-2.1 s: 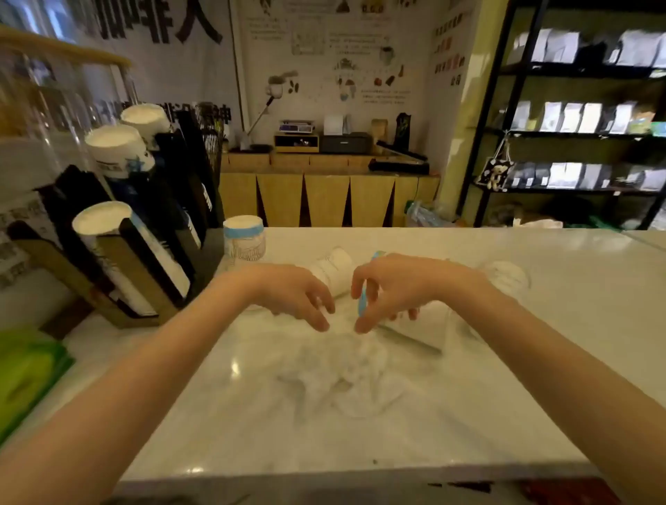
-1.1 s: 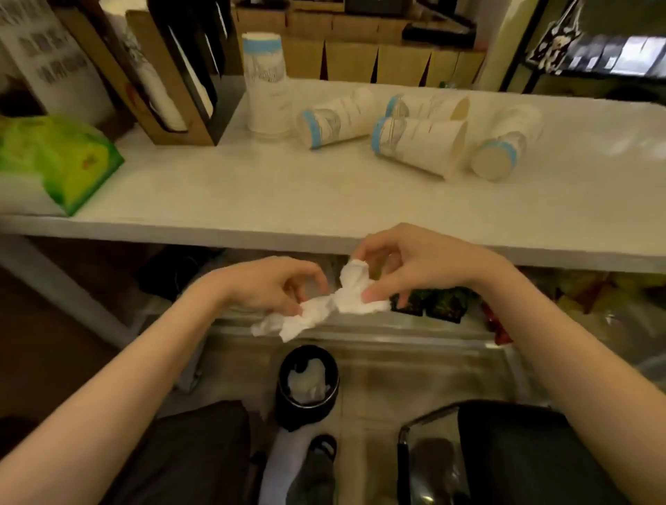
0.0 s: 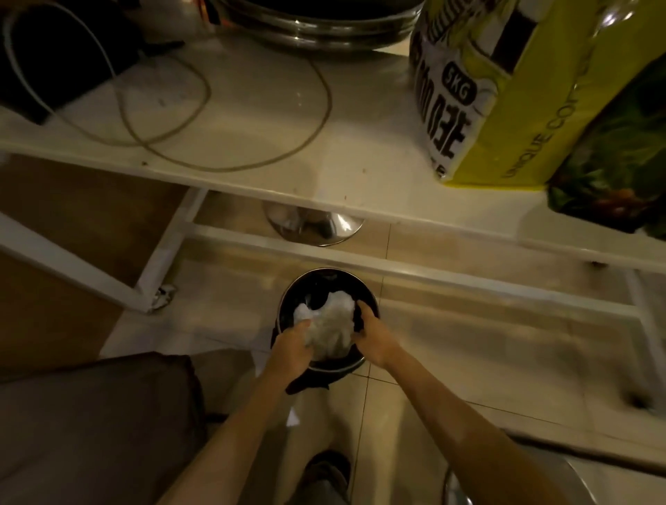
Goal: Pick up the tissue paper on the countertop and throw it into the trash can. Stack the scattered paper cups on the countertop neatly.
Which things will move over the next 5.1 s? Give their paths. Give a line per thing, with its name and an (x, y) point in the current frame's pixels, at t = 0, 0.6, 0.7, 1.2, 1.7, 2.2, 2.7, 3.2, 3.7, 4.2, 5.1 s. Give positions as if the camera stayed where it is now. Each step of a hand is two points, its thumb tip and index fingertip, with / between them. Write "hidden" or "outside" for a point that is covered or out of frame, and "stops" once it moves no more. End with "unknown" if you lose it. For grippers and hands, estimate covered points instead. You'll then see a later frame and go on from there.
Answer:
left hand: (309, 344)/(308, 319) (396, 305)/(369, 245) (547, 256)/(457, 191) unknown
right hand: (352, 333)/(358, 297) (448, 277)/(437, 222) (603, 226)/(550, 143) unknown

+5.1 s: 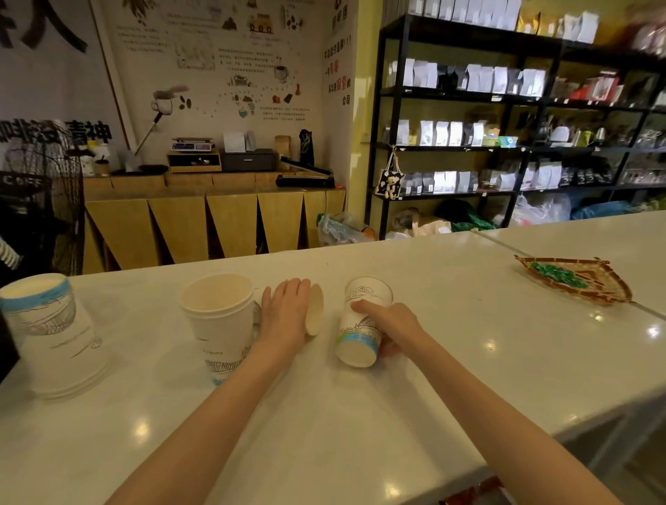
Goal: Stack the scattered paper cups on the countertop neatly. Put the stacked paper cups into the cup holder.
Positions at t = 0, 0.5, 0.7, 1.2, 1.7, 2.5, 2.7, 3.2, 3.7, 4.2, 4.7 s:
white paper cup with blue band: (223, 331) (223, 331) (223, 331) (223, 331) (223, 331) (213, 343) (214, 341) (162, 253) (25, 217) (5, 267) (28, 308)
white paper cup with blue band: (297, 310) (286, 212) (235, 199) (207, 260) (214, 294) hidden hidden hidden hidden hidden hidden
paper cup with blue and green band: (363, 321) (376, 167) (333, 140) (237, 135) (219, 243) (211, 281) (215, 281) hidden hidden hidden hidden
left hand: (303, 322)/(306, 276) (314, 209)/(264, 159) (251, 174)/(200, 137) (228, 262)/(179, 224) (238, 296)/(197, 260) (234, 316)/(186, 252) (233, 314)/(213, 273) (119, 257)/(90, 228) (59, 279)/outside (57, 323)/(4, 316) (73, 353)/(33, 357)
right hand: (351, 303)/(368, 318) (378, 165)/(375, 162) (339, 136)/(337, 134) (235, 148)/(258, 130) (213, 275)/(228, 218) (235, 350)/(225, 300) (220, 371)/(207, 323) (192, 263)/(205, 239) (37, 188)/(97, 152) outside/(36, 199) outside/(42, 250)

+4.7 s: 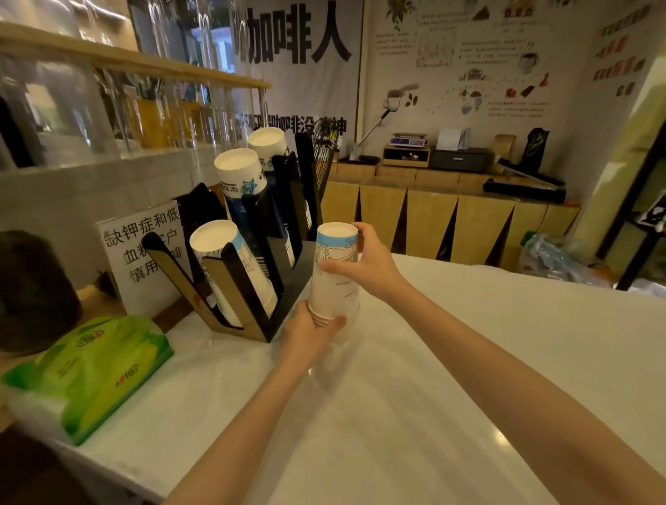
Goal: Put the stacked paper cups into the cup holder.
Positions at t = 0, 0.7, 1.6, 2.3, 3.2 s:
white paper cup with blue band: (336, 271) (336, 272) (296, 134) (170, 134) (200, 238)
short stack of blue-banded paper cups: (339, 331) (337, 328) (266, 275) (96, 241) hidden
left hand: (346, 316)/(317, 305) (355, 333)/(317, 288) (313, 242)/(257, 178) (209, 221)/(167, 174) (217, 243)/(187, 197)
right hand: (319, 263)/(345, 225) (329, 321)/(348, 289) (306, 201)/(307, 187) (184, 194)/(208, 174) (204, 232)/(238, 237)

